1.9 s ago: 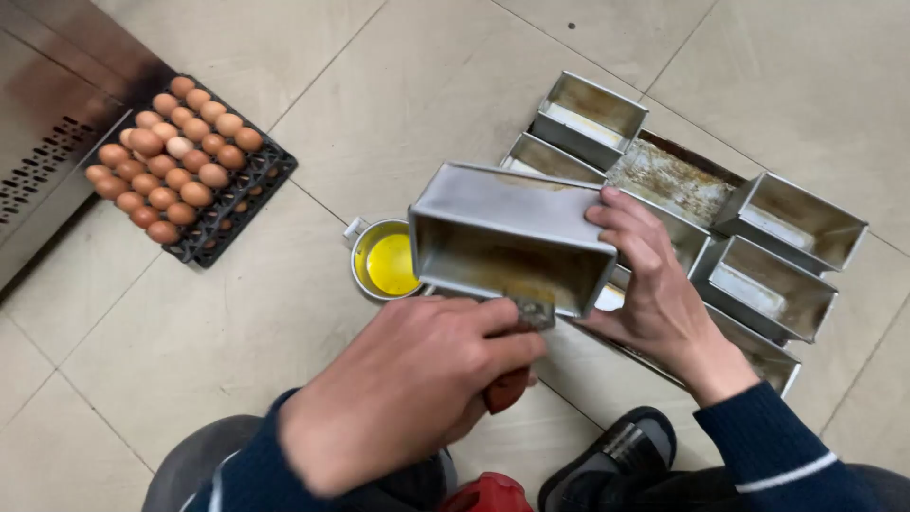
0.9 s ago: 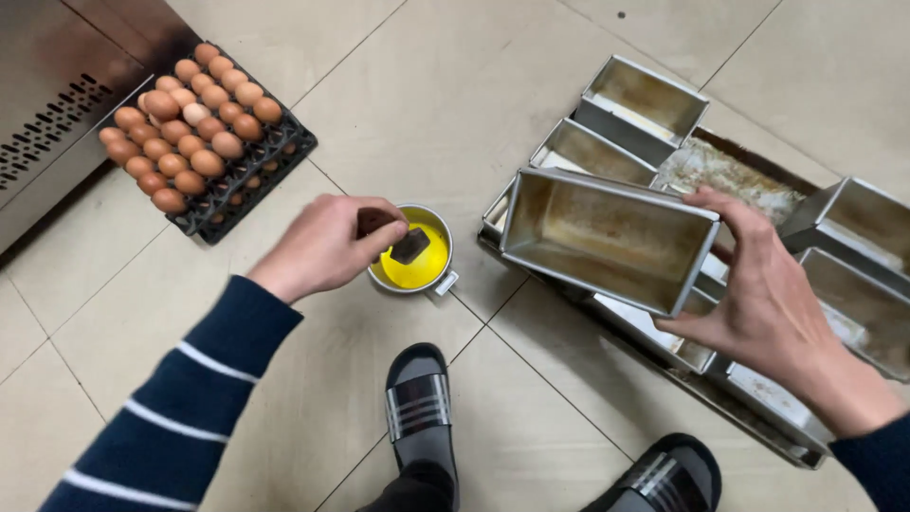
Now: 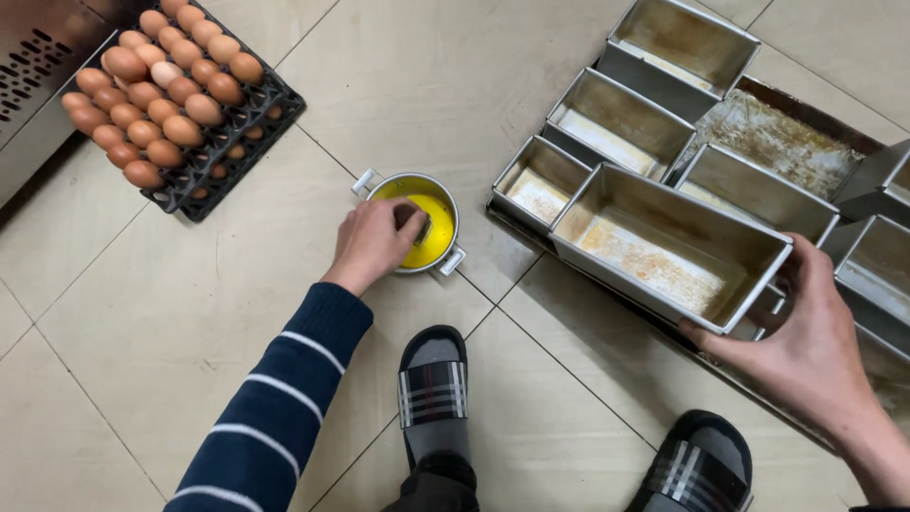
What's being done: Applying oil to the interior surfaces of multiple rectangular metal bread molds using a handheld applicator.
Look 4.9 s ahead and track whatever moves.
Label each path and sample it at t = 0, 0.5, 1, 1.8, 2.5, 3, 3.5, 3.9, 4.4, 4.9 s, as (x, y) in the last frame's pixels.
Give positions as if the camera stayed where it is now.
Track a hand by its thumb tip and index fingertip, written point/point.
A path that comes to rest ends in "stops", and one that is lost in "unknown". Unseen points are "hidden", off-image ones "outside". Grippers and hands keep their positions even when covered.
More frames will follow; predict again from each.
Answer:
wooden-handled pastry brush: (411, 220) (378, 231) (585, 309) (562, 334) (569, 319) (560, 345) (555, 319) (544, 334) (551, 333) (559, 343)
rectangular metal bread mold: (671, 249) (680, 246) (656, 277) (634, 290) (608, 293) (615, 291) (604, 291) (625, 282) (613, 289) (641, 281)
left hand: (422, 213)/(420, 216) (394, 222)/(398, 202) (589, 339)/(612, 303) (573, 361)/(583, 355) (579, 321)/(556, 324) (563, 344)/(533, 355) (561, 333)/(538, 334) (542, 350)/(525, 350) (566, 320)/(544, 327) (562, 358)/(545, 356)
right hand: (688, 333)/(784, 232) (704, 336)/(810, 230) (689, 362)/(769, 244) (675, 378)/(735, 287) (658, 380)/(702, 280) (667, 380)/(698, 277) (658, 370)/(700, 277) (676, 373)/(720, 276) (660, 370)/(717, 288) (682, 355)/(744, 279)

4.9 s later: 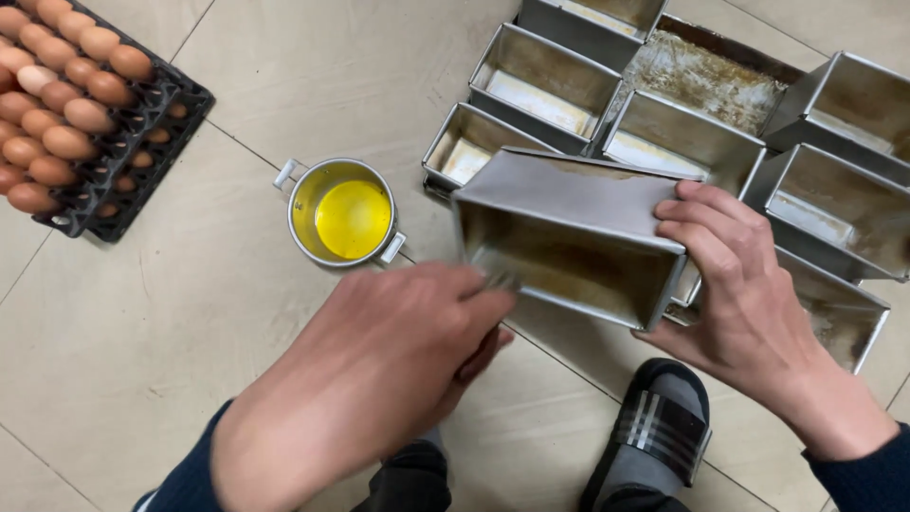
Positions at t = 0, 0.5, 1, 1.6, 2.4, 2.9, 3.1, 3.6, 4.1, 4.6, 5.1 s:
wooden-handled pastry brush: (491, 316) (505, 306) (548, 310) (329, 208) (289, 195) (477, 299) (524, 332) (520, 298) (536, 321) (531, 356) (493, 319)
rectangular metal bread mold: (572, 239) (568, 242) (545, 249) (542, 310) (529, 310) (516, 338) (511, 379) (536, 376) (524, 394) (542, 388) (550, 380)
left hand: (495, 331)/(478, 332) (507, 352)/(500, 347) (560, 331)/(552, 323) (336, 198)/(338, 197) (299, 205)/(303, 184) (491, 293)/(505, 301) (559, 341)/(556, 347) (565, 297)/(564, 316) (572, 324)/(557, 345) (573, 355)/(560, 369) (537, 321)/(539, 328)
right hand: (621, 308)/(666, 224) (612, 321)/(674, 230) (588, 334)/(651, 239) (601, 361)/(619, 253) (586, 353)/(610, 257) (576, 374)/(579, 273) (583, 400)/(569, 291) (608, 390)/(577, 290) (598, 412)/(569, 300) (610, 409)/(584, 294) (622, 407)/(598, 292)

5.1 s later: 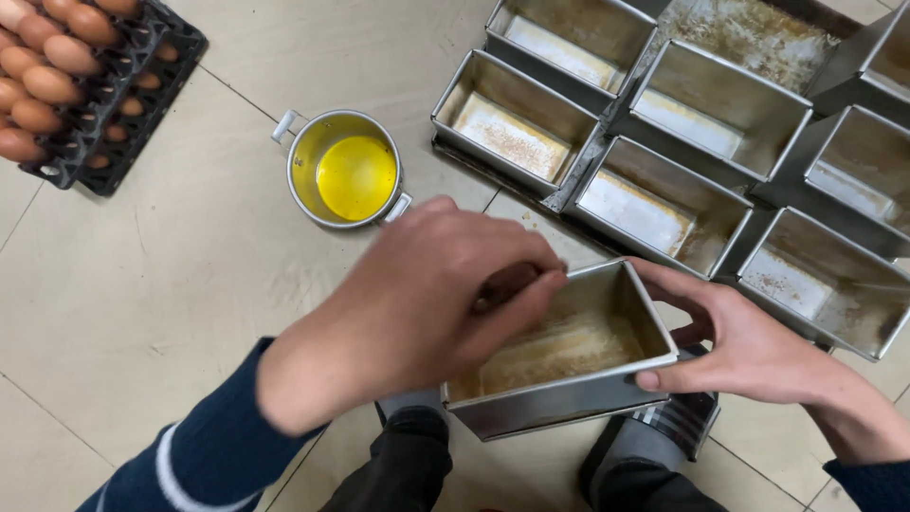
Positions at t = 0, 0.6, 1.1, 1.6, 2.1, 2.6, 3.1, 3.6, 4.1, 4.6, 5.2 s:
wooden-handled pastry brush: (509, 284) (523, 265) (563, 326) (536, 280) (559, 308) (330, 169) (300, 142) (336, 171) (480, 258) (519, 324) (500, 347)
rectangular metal bread mold: (560, 350) (562, 355) (556, 370) (565, 357) (549, 370) (560, 299) (557, 298) (556, 304) (577, 318) (573, 347) (593, 342)
left hand: (559, 288)/(559, 296) (574, 263)/(569, 280) (604, 324)/(591, 342) (597, 274)/(589, 288) (601, 309)/(575, 337) (337, 162)/(337, 158) (298, 127)/(311, 140) (335, 158)/(346, 166) (513, 269)/(511, 272) (563, 328)/(546, 341) (544, 349)/(524, 359)
right hand: (636, 380)/(616, 261) (638, 379)/(608, 262) (639, 385)/(607, 269) (641, 373)/(604, 266) (632, 387)/(601, 270) (625, 331)/(640, 239) (622, 327)/(636, 240) (622, 338)/(634, 241) (655, 352)/(640, 245) (655, 372)/(634, 256) (674, 373)/(650, 252)

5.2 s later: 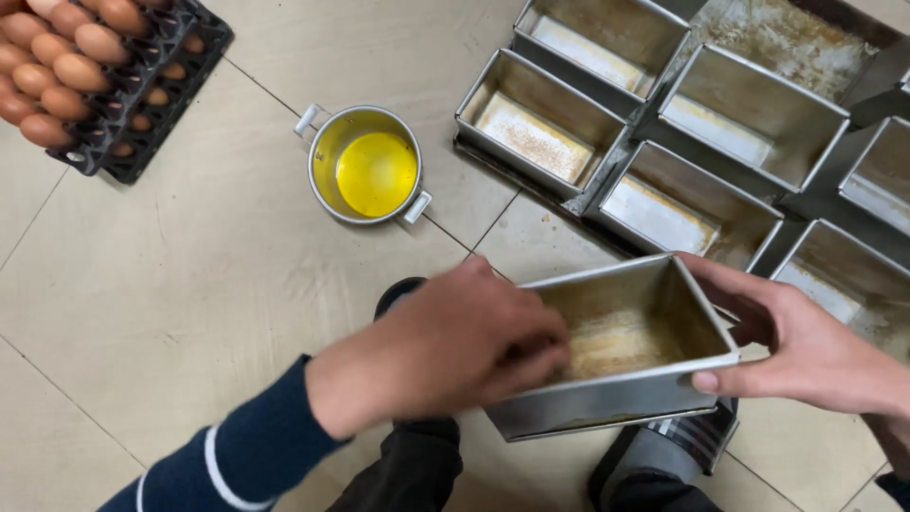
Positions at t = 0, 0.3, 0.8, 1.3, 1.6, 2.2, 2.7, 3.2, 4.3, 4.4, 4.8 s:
wooden-handled pastry brush: (523, 350) (536, 365) (539, 354) (510, 331) (512, 322) (535, 351) (507, 321) (511, 296) (466, 143) (434, 149) (433, 153)
rectangular metal bread mold: (611, 348) (612, 346) (604, 351) (596, 351) (597, 351) (609, 351) (598, 351) (606, 349) (742, 199) (876, 85) outside
left hand: (569, 354)/(547, 364) (569, 371)/(534, 377) (571, 365)/(546, 371) (535, 342)/(532, 350) (537, 338)/(527, 348) (573, 370)/(561, 375) (529, 344)/(525, 344) (572, 302)/(556, 323) (467, 136)/(486, 134) (424, 138)/(438, 136) (423, 145)/(433, 141)
right hand: (695, 384)/(673, 259) (696, 394)/(676, 253) (682, 403)/(661, 260) (675, 405)/(658, 262) (679, 404)/(658, 267) (691, 390)/(668, 261) (684, 396)/(662, 266) (692, 378)/(669, 263) (792, 295)/(831, 169) (857, 214)/outside (808, 87)/outside

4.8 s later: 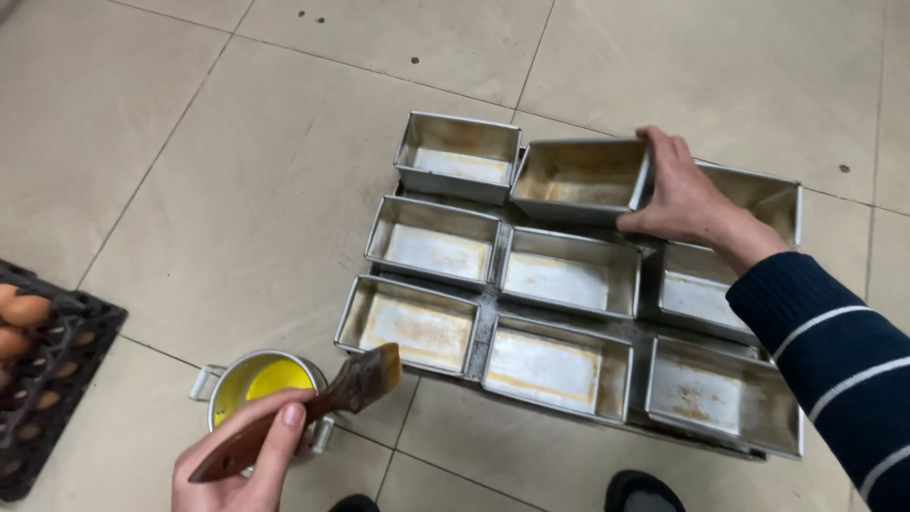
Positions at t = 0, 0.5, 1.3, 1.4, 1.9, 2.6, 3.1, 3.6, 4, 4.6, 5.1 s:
wooden-handled pastry brush: (310, 408) (332, 403) (337, 483) (344, 476) (301, 464) (263, 405) (211, 425) (256, 452) (432, 468) (456, 490) (446, 493)
rectangular metal bread mold: (580, 182) (596, 181) (500, 140) (500, 140) (500, 140) (500, 140) (500, 140) (500, 140) hidden hidden hidden
rectangular metal bread mold: (722, 398) (722, 398) (722, 398) (722, 398) (722, 398) (558, 377) (470, 420) (466, 431) (436, 455) (447, 452) (443, 462)
baking tray with bread molds: (569, 292) (569, 292) (569, 292) (569, 292) (472, 230) (442, 302) stops
left hand: (297, 408)/(309, 393) (319, 403)/(328, 396) (327, 487)/(337, 464) (334, 482)/(348, 460) (290, 473)/(302, 449) (271, 394)/(278, 390) (216, 418)/(224, 402) (250, 447)/(268, 428) (438, 460)/(448, 451) (451, 469)/(455, 473) (453, 472)/(454, 475)
right hand: (620, 224)/(638, 131) (625, 228)/(666, 133) (841, 377)/(786, 376) (808, 369)/(757, 368) (613, 367)/(665, 272) (600, 451)/(653, 353) (507, 475)/(566, 366) (508, 499)/(555, 377) outside/(523, 415) outside/(541, 418) outside/(535, 423)

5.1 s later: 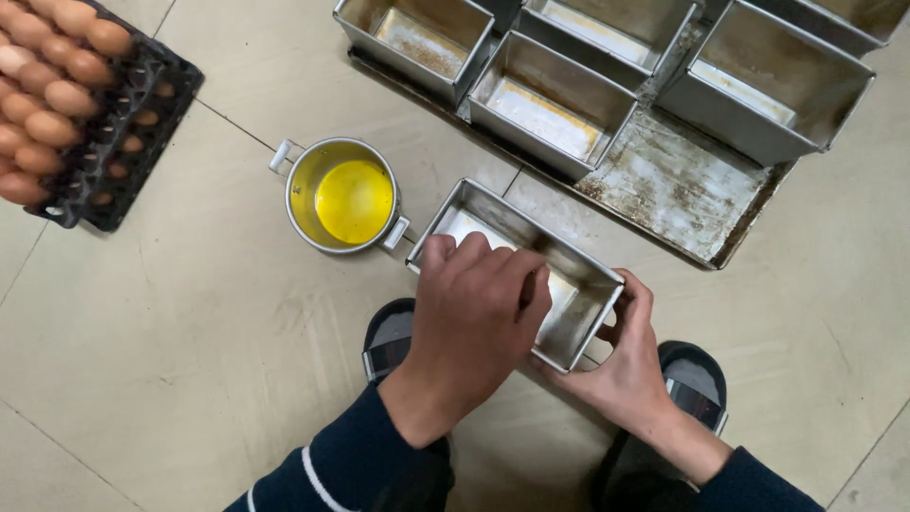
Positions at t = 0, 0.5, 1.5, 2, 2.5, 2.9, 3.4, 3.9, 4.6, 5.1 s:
wooden-handled pastry brush: (529, 289) (517, 292) (537, 308) (487, 242) (489, 240) (505, 271) (503, 295) (489, 283) (536, 317) (487, 282)
rectangular metal bread mold: (516, 276) (518, 281) (531, 273) (531, 272) (541, 272) (526, 283) (528, 285) (535, 282) (533, 279) (536, 274)
left hand: (543, 269)/(538, 277) (531, 273)/(517, 300) (554, 318)/(552, 315) (502, 283)/(508, 274) (490, 282)/(499, 259) (520, 290)/(517, 283) (522, 292)/(520, 309) (505, 281)/(513, 276) (553, 325)/(561, 314) (510, 259)/(509, 256)
right hand: (530, 366)/(609, 269) (545, 368)/(615, 269) (558, 360)/(633, 267) (551, 370)/(635, 271) (553, 368)/(642, 273) (548, 373)/(625, 275) (551, 374)/(618, 270) (545, 371)/(626, 270) (550, 371)/(638, 280) (547, 368)/(641, 279)

